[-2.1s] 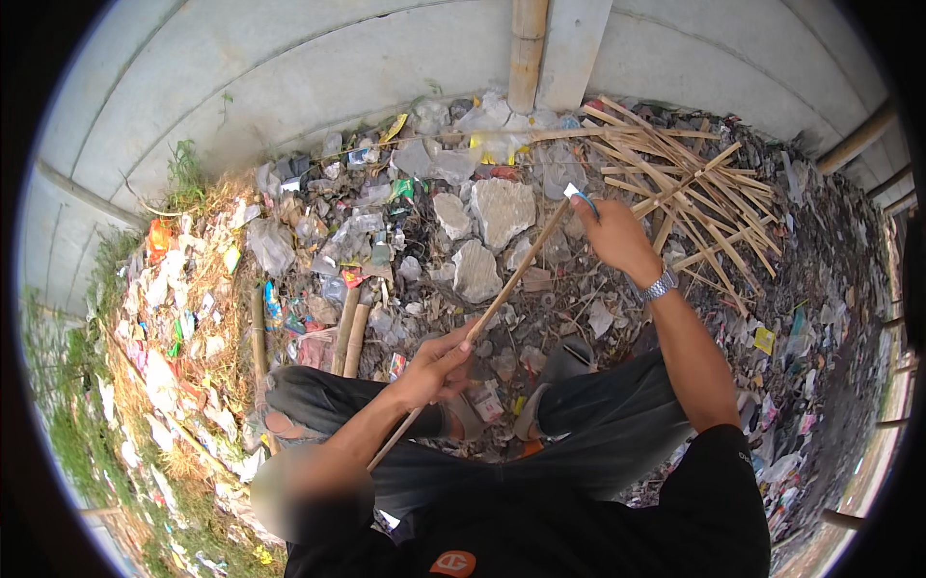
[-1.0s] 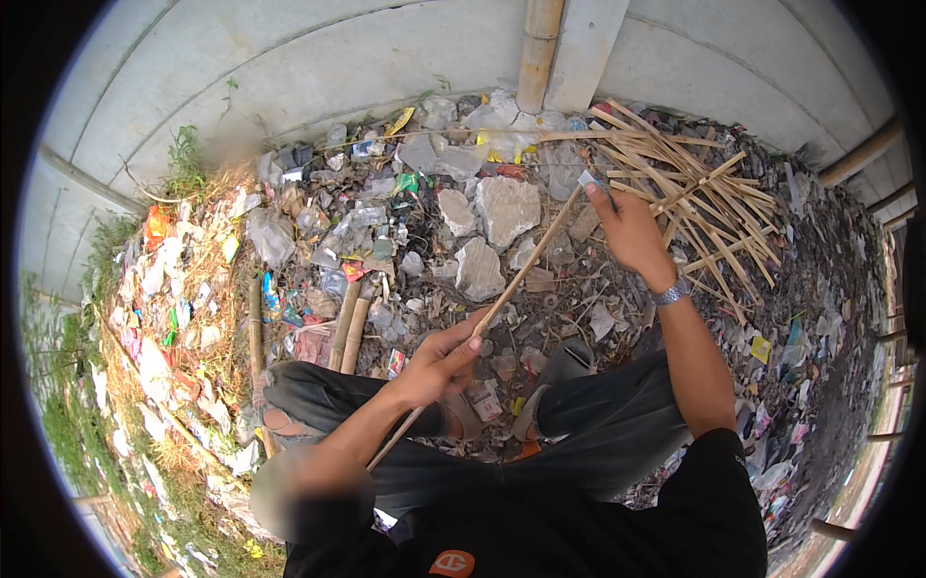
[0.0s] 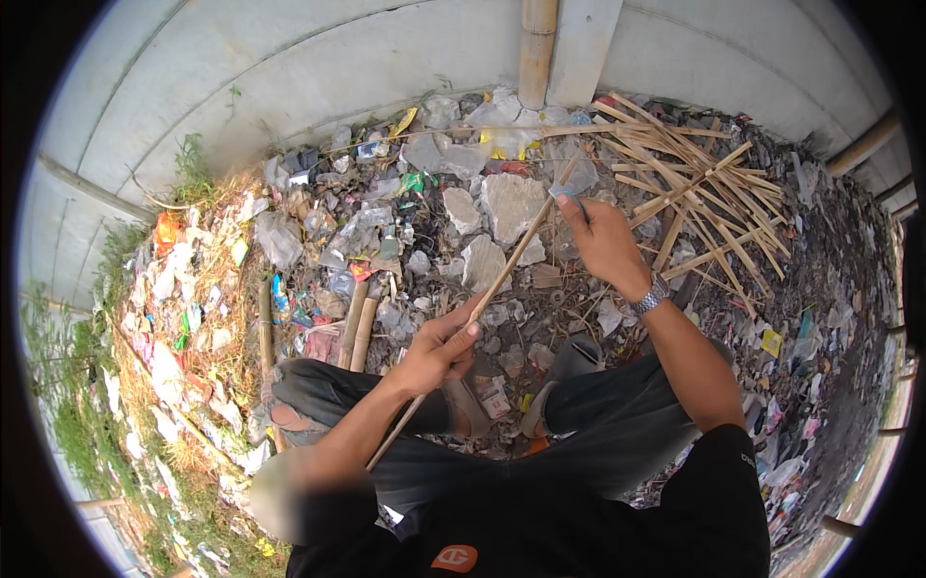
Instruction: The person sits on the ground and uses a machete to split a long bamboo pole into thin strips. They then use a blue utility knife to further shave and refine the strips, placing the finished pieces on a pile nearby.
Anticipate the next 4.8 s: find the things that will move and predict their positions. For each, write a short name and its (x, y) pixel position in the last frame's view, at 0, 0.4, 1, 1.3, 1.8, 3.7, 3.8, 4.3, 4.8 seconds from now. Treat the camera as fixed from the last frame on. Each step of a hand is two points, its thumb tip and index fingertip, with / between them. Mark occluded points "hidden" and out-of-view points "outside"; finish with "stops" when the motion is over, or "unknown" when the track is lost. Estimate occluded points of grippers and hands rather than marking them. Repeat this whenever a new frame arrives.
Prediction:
long flat bamboo strip: (477, 312) (479, 304) (476, 306) (483, 310) (462, 304) (465, 306) (467, 307) (475, 332) (470, 317)
blue utility knife: (572, 205) (538, 252) (563, 264) (537, 269) (511, 296) (498, 297) (496, 297) (657, 170) (497, 301)
left hand: (474, 325)/(484, 297) (476, 319)/(485, 289) (470, 317)/(481, 288) (488, 328)/(486, 289) (474, 317)/(470, 286) (475, 313)/(465, 320) (477, 314)/(471, 319) (473, 346)/(470, 345) (474, 332)/(466, 334)
right hand: (553, 209)/(571, 245) (527, 250)/(540, 274) (540, 239)/(556, 279) (508, 284)/(530, 292) (498, 302)/(524, 303) (487, 299)/(517, 309) (483, 305)/(512, 313) (630, 166)/(638, 199) (483, 307)/(511, 314)

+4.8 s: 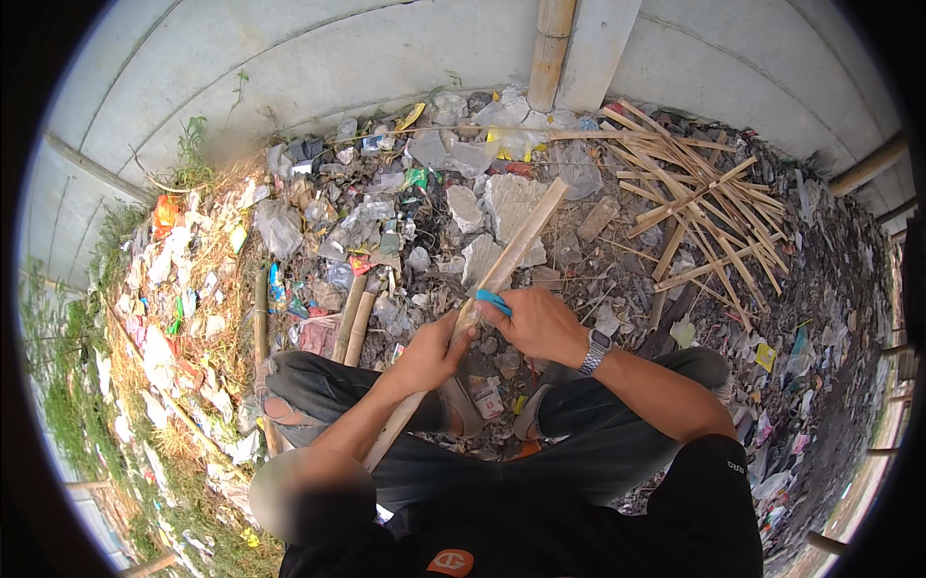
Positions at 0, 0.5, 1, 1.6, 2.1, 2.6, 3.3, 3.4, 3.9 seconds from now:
long flat bamboo strip: (469, 316) (476, 335) (466, 314) (467, 320) (468, 321) (460, 318) (459, 327) (458, 327) (449, 330)
blue utility knife: (496, 302) (698, 164) (505, 309) (542, 245) (692, 169) (494, 301) (510, 296) (493, 315) (531, 241)
left hand: (472, 332)/(463, 334) (473, 352)/(464, 356) (466, 330)/(461, 328) (469, 337)/(458, 336) (468, 342)/(457, 343) (465, 333)/(456, 333) (463, 335)/(460, 309) (462, 336)/(458, 309) (454, 340)/(451, 312)
right hand: (482, 308)/(509, 315) (669, 154)/(672, 189) (496, 316)/(526, 318) (526, 255)/(553, 266) (679, 161)/(679, 192) (485, 301)/(511, 309) (500, 295)/(526, 309) (482, 316)/(509, 329) (531, 237)/(556, 254)

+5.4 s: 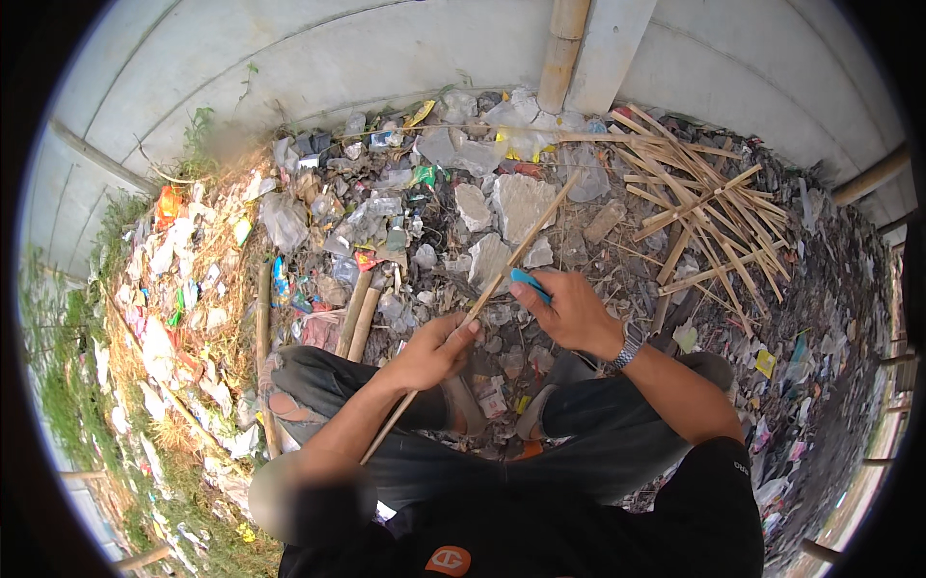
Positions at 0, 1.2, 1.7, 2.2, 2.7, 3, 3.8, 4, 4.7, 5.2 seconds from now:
long flat bamboo strip: (472, 315) (476, 315) (489, 329) (466, 316) (476, 317) (474, 302) (483, 314) (474, 318) (476, 315) (462, 324)
blue utility knife: (531, 283) (500, 313) (686, 180) (525, 295) (510, 302) (515, 270) (521, 303) (514, 298) (588, 226) (514, 277)
left hand: (474, 324)/(478, 343) (472, 317)/(478, 345) (478, 332)/(483, 365) (472, 303)/(489, 320) (482, 315)/(483, 337) (481, 304)/(477, 325) (476, 328)/(476, 349) (472, 327)/(470, 345) (477, 324)/(476, 343) (468, 330)/(457, 328)
right hand: (518, 287)/(543, 303) (493, 313)/(521, 320) (662, 168)/(662, 204) (511, 298)/(536, 305) (496, 309)/(521, 315) (522, 252)/(547, 269) (512, 304)/(538, 316) (504, 306)/(528, 310) (578, 226)/(594, 245) (513, 270)/(540, 286)

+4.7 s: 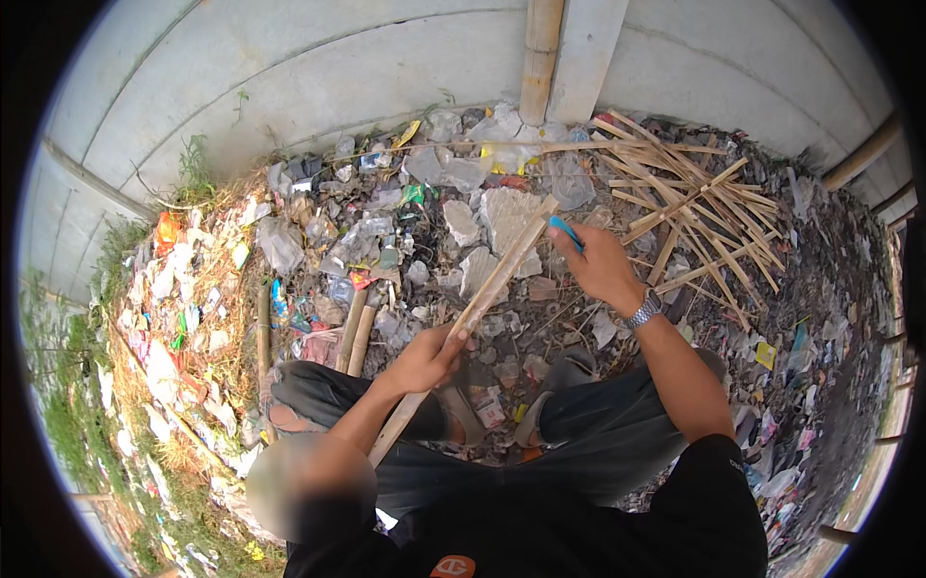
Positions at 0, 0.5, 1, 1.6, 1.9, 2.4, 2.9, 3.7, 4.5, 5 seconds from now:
long flat bamboo strip: (464, 325) (453, 335) (461, 328) (462, 323) (454, 319) (473, 342) (462, 322) (467, 318) stops
blue utility knife: (567, 233) (501, 287) (594, 194) (512, 279) (493, 309) (627, 191) (531, 256) (510, 291) (504, 290) (523, 255)
left hand: (465, 334)/(466, 353) (459, 340)/(449, 339) (460, 334)/(458, 338) (460, 332)/(460, 339) (459, 325)/(461, 323) (467, 353)/(462, 337) (456, 328)/(454, 353) (460, 324)/(453, 353) (461, 361)/(473, 325) (461, 363)/(479, 327)
right hand: (556, 233)/(575, 250) (499, 280)/(527, 295) (582, 194)/(597, 222) (480, 290)/(496, 295) (474, 319)/(499, 325) (606, 182)/(613, 220) (524, 255)/(533, 260) (503, 286)/(524, 306) (497, 282)/(516, 302) (512, 263)/(527, 290)

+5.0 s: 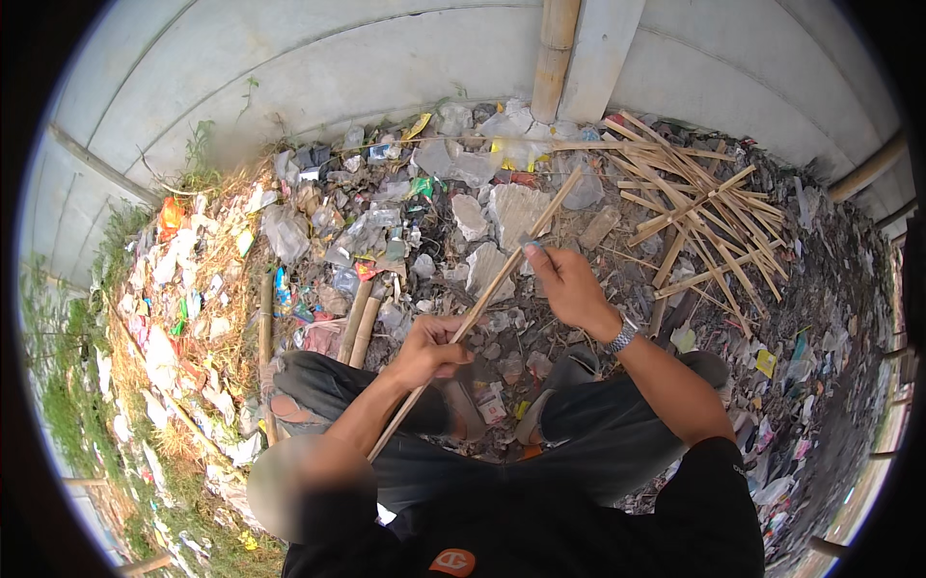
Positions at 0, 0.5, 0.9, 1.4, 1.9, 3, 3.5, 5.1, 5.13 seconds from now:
long flat bamboo strip: (476, 311) (474, 312) (472, 318) (432, 315) (480, 321) (475, 319) stops
blue utility knife: (535, 251) (507, 302) (538, 280) (510, 319) (543, 252) (514, 300) (515, 323) (500, 310) (497, 305)
left hand: (468, 358)/(487, 322) (467, 356)/(485, 322) (471, 352)/(481, 316) (441, 327)/(432, 293) (485, 339)/(498, 333) (481, 336)/(489, 341) (480, 336)/(487, 346) (483, 331)/(469, 354) (483, 331)/(469, 353)
right hand: (524, 259)/(537, 287) (497, 294)/(511, 324) (505, 283)/(513, 298) (489, 329)/(514, 327) (535, 253)/(553, 279) (500, 286)/(524, 323) (498, 291)/(517, 334) (491, 298)/(511, 333) (490, 300)/(510, 330)

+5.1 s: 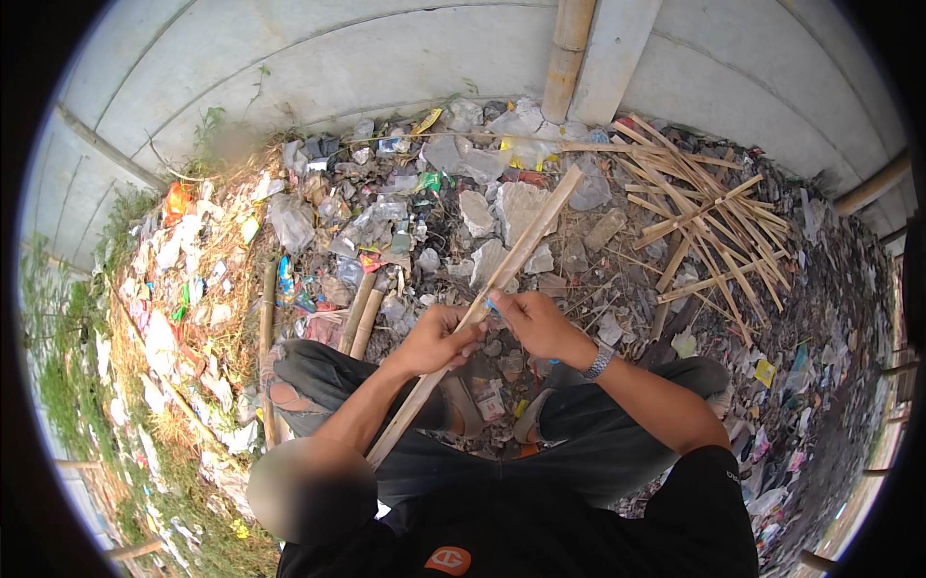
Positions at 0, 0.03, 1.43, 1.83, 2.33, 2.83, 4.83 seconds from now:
long flat bamboo strip: (475, 312) (474, 312) (466, 312) (482, 330) (468, 313) (483, 332) hidden
blue utility knife: (502, 306) (500, 302) (496, 306) (604, 204) (494, 314) (674, 184) (572, 246)
left hand: (485, 327)/(470, 349) (485, 327)/(470, 349) (475, 318)/(476, 296) (489, 338)/(492, 313) (474, 322)/(481, 299) (483, 350)/(495, 332) unknown
right hand: (494, 294)/(512, 330) (493, 296)/(512, 327) (483, 314)/(509, 319) (592, 198)/(606, 226) (484, 319)/(512, 323) (663, 174)/(665, 204) (541, 259)/(544, 262)

